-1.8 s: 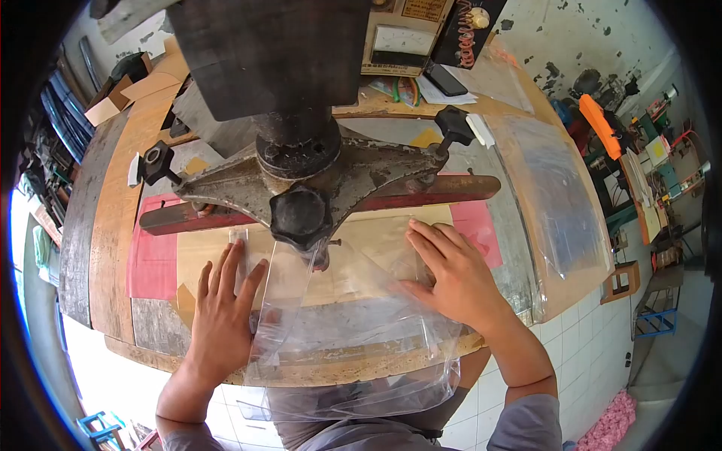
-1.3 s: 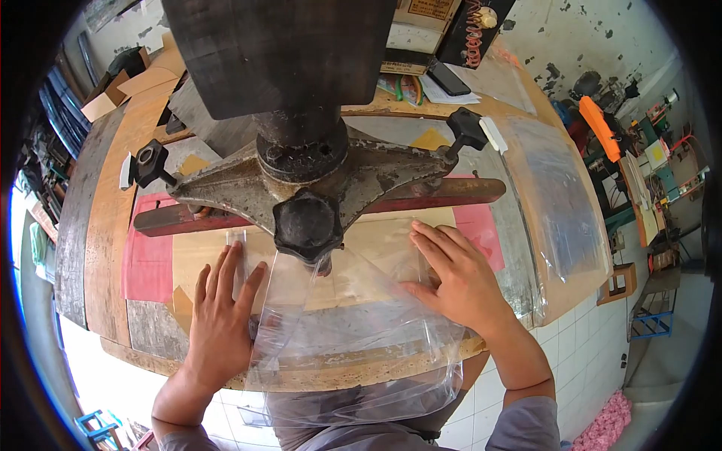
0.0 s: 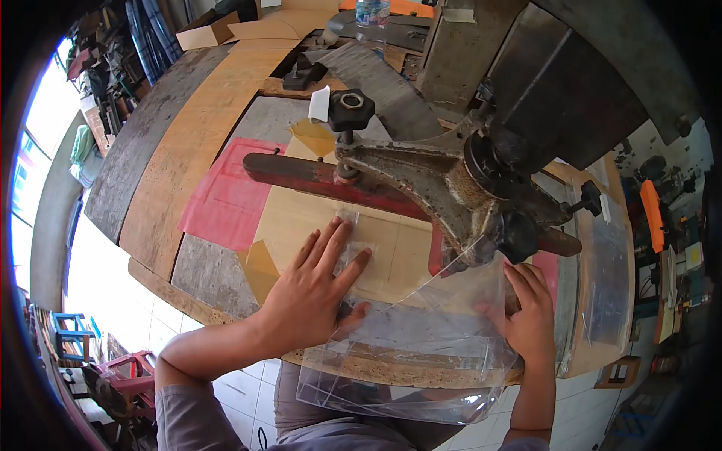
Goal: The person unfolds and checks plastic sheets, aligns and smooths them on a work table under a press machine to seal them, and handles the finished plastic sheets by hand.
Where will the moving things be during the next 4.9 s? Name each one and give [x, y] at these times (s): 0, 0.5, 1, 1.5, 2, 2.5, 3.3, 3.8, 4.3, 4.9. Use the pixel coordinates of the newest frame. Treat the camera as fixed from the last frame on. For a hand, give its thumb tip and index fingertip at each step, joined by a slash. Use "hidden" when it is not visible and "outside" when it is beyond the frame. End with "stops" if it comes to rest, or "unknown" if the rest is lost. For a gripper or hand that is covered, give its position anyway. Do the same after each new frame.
clear plastic sheet: [412, 329] [411, 330] [411, 329] [407, 328] [410, 329] [408, 329] [408, 329] [414, 325] [425, 324] [428, 325]
left hand: [365, 306]/[363, 253] [366, 306]/[353, 239] [367, 302]/[341, 231] [339, 244]/[331, 222] [336, 244]/[333, 220] [335, 243]/[333, 223] [329, 246]/[339, 223] [336, 249]/[344, 227] stops

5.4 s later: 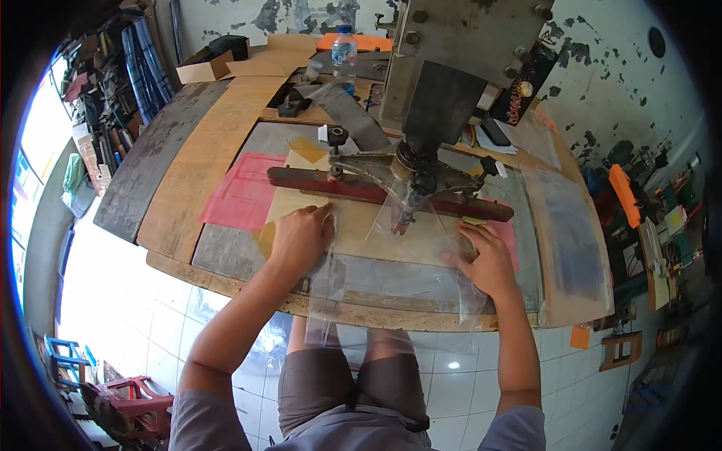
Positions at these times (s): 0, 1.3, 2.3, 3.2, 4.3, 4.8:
left hand: [328, 222]/[329, 208] [314, 271]/[316, 239] [315, 264]/[324, 235] [300, 280]/[302, 261] [304, 311]/[292, 294] [304, 311]/[292, 295]
right hand: [448, 256]/[463, 229] [480, 259]/[479, 237] [460, 250]/[462, 234] [488, 283]/[487, 262] [507, 289]/[495, 286] [506, 288]/[495, 286]

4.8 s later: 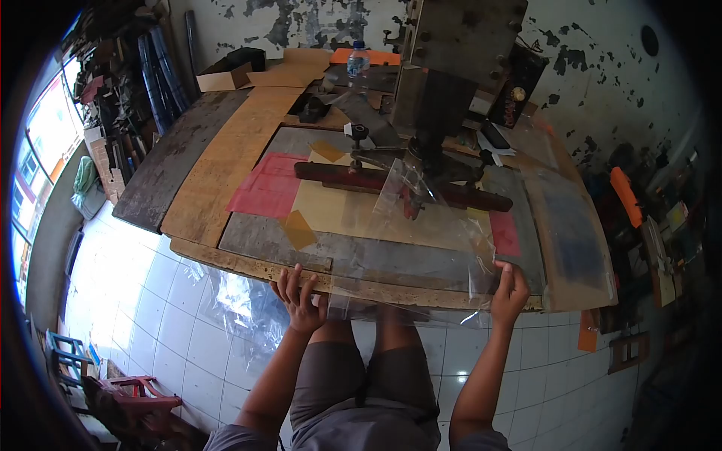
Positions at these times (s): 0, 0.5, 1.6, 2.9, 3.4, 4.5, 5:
clear plastic sheet: [408, 250] [408, 250] [408, 250] [408, 250] [410, 252] [419, 290] [406, 281]
left hand: [324, 293]/[313, 276] [325, 293]/[313, 276] [326, 293]/[312, 276] [324, 293]/[312, 276] [323, 294]/[314, 275] [357, 260]/[353, 242] [342, 247]/[336, 221]
right hand: [509, 265]/[499, 265] [508, 266]/[500, 265] [507, 265]/[500, 265] [505, 265]/[499, 265] [499, 259]/[496, 251] [513, 286]/[506, 283] [507, 282]/[502, 280]

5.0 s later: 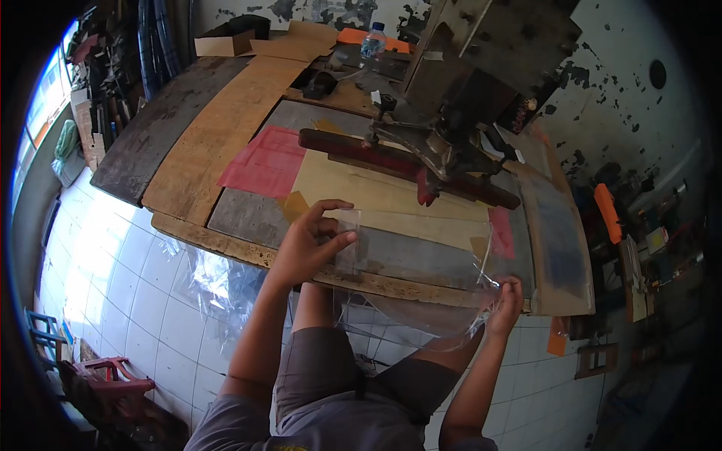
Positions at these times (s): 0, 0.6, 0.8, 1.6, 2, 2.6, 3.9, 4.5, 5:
clear plastic sheet: [412, 276] [398, 268] [396, 270] [396, 304] [402, 289] [408, 287] [411, 286] [412, 286] [413, 295]
left hand: [353, 237]/[347, 207] [339, 220]/[335, 194] [337, 217]/[333, 192] [340, 220]/[333, 189] [343, 224]/[336, 193] [347, 232]/[337, 201] [349, 234]/[339, 202] [346, 233]/[338, 205] [350, 242]/[347, 217]
right hand: [506, 284]/[501, 281] [497, 296]/[498, 288] [493, 298]/[496, 289] [489, 308]/[497, 299] [497, 297]/[502, 290] [502, 291]/[504, 285] stops

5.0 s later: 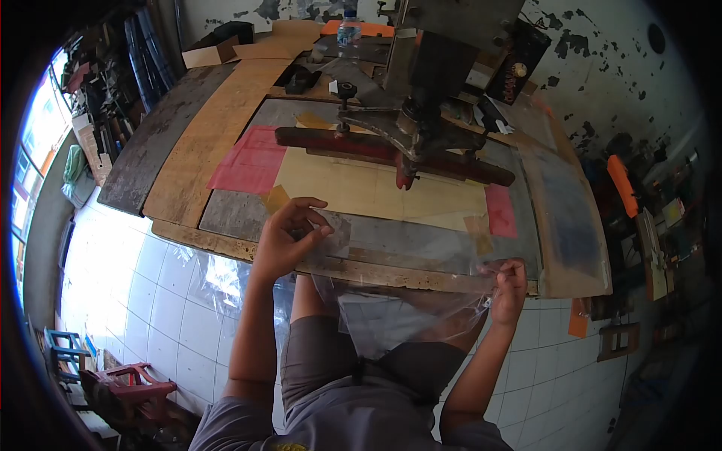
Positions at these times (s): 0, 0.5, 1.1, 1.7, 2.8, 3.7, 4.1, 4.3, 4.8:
clear plastic sheet: [400, 282] [415, 320] [400, 377] [398, 367] [396, 349] [371, 352] [379, 344] [378, 346] [372, 338]
left hand: [325, 230]/[321, 205] [389, 292]/[389, 271] [385, 332]/[386, 326] [369, 334]/[374, 320] [335, 295]/[335, 273] [399, 364]/[428, 332] [408, 354]/[424, 318] [403, 349]/[415, 319] [415, 344]/[433, 319]
right hand: [500, 274]/[502, 268] [492, 329]/[497, 318] [490, 374]/[497, 358] [517, 349]/[521, 334] [534, 322]/[533, 308] [485, 354]/[487, 338] [488, 366]/[493, 350] [489, 365]/[492, 350] [482, 369]/[489, 353]

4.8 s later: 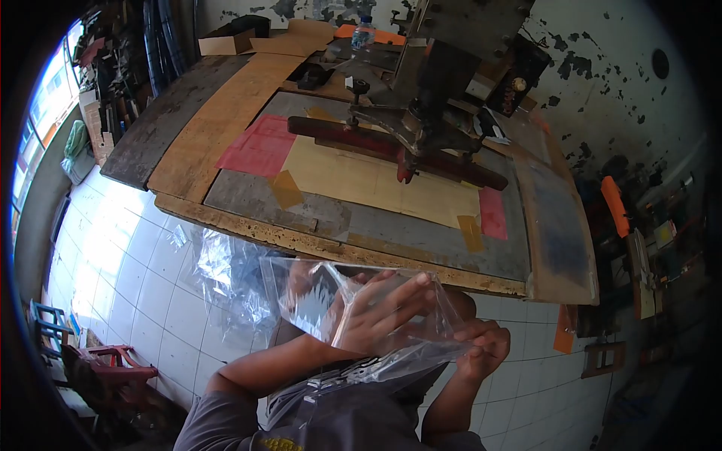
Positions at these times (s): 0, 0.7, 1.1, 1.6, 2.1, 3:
clear plastic sheet: [367, 316] [371, 298] [387, 282] [387, 278] [377, 278] [382, 282]
left hand: [407, 325]/[426, 297] [376, 297]/[383, 261] [392, 280]/[390, 235] [389, 277]/[378, 230] [361, 273]/[341, 225] [365, 273]/[363, 234]
right hand: [472, 351]/[478, 338] [473, 304]/[475, 294] [481, 286]/[484, 280] [479, 282]/[482, 278] stops

